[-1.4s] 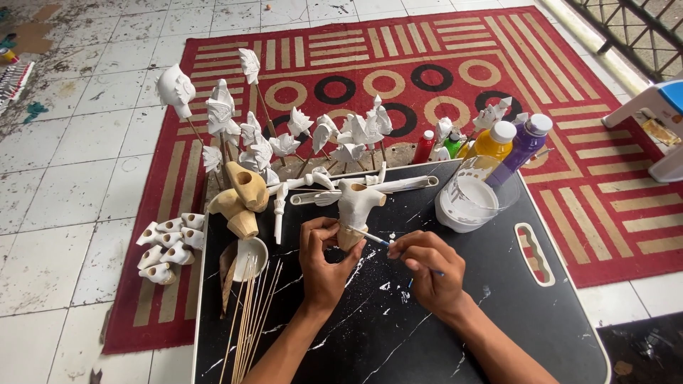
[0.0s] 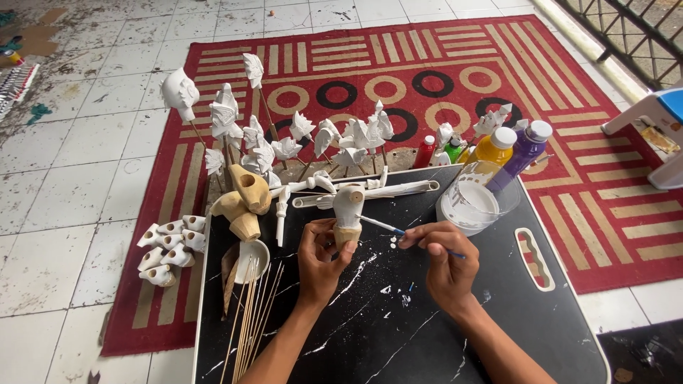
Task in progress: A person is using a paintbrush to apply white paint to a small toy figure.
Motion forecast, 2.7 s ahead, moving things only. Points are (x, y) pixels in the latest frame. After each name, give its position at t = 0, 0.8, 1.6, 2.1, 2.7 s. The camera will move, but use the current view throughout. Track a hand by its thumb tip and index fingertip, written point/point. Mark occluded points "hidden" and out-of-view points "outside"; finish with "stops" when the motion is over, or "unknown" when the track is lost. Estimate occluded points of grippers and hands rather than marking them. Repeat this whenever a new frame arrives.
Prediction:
left hand: (356, 244)/(337, 231) (347, 245)/(346, 230) (340, 240)/(340, 226) stops
right hand: (434, 245)/(420, 247) (439, 236)/(423, 242) (444, 241)/(425, 245) (447, 237)/(426, 243) (438, 238)/(422, 244)

